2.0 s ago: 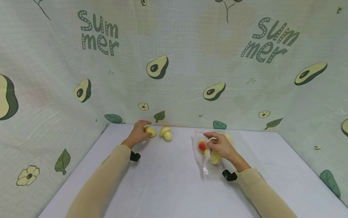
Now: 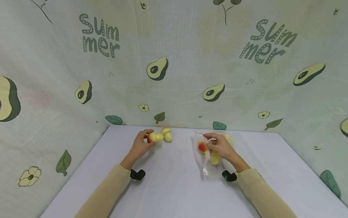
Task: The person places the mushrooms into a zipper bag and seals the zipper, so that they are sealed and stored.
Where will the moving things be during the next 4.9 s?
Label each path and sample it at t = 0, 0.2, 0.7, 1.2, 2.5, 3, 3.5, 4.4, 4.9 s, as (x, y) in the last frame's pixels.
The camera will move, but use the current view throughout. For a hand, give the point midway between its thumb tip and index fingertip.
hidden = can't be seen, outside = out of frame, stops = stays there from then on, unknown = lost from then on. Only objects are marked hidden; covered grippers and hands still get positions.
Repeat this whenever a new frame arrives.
yellow toy mushroom with red cap: (155, 138) (159, 139) (173, 146) (188, 151) (200, 154) (202, 156) (203, 157) (206, 159) (208, 159)
left hand: (154, 138) (159, 140) (175, 148) (190, 153) (204, 155) (200, 155) (202, 157) stops

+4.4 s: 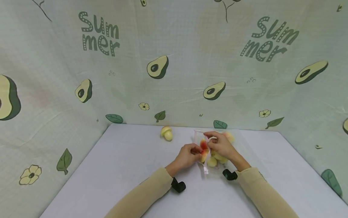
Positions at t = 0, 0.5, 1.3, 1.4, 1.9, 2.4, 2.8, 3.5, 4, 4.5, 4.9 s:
yellow toy mushroom with red cap: (167, 133) (167, 133) (167, 133) (167, 133) (167, 133) (167, 133) (168, 133) (168, 134) (169, 137) (172, 140) (175, 141)
left hand: (203, 156) (205, 156) (190, 146) (188, 144) (175, 132) (171, 128) (171, 130) (171, 133) (172, 138) (174, 140) (176, 142)

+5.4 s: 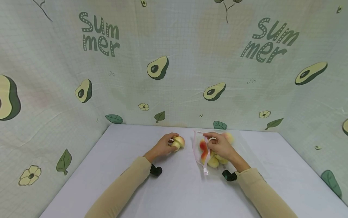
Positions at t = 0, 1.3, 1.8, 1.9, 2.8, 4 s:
yellow toy mushroom with red cap: (178, 144) (191, 150) (194, 154) (194, 155) (200, 155) (206, 157)
left hand: (179, 143) (191, 150) (194, 154) (194, 154) (200, 156) (204, 160)

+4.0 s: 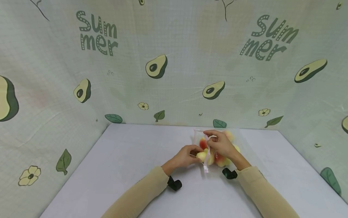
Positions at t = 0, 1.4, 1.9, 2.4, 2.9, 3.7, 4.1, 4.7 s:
yellow toy mushroom with red cap: (206, 156) (210, 155) stops
left hand: (204, 159) (203, 155) (205, 154) (206, 154) (206, 153) (207, 153) (204, 152) (199, 153)

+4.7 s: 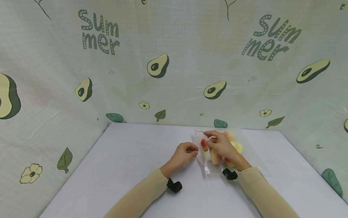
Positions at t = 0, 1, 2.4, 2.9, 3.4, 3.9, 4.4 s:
left hand: (200, 153) (198, 155) (201, 165) (202, 167) (206, 174) (207, 177) (209, 173)
right hand: (207, 139) (207, 139) (207, 144) (210, 154) (214, 164) (216, 171) (218, 175)

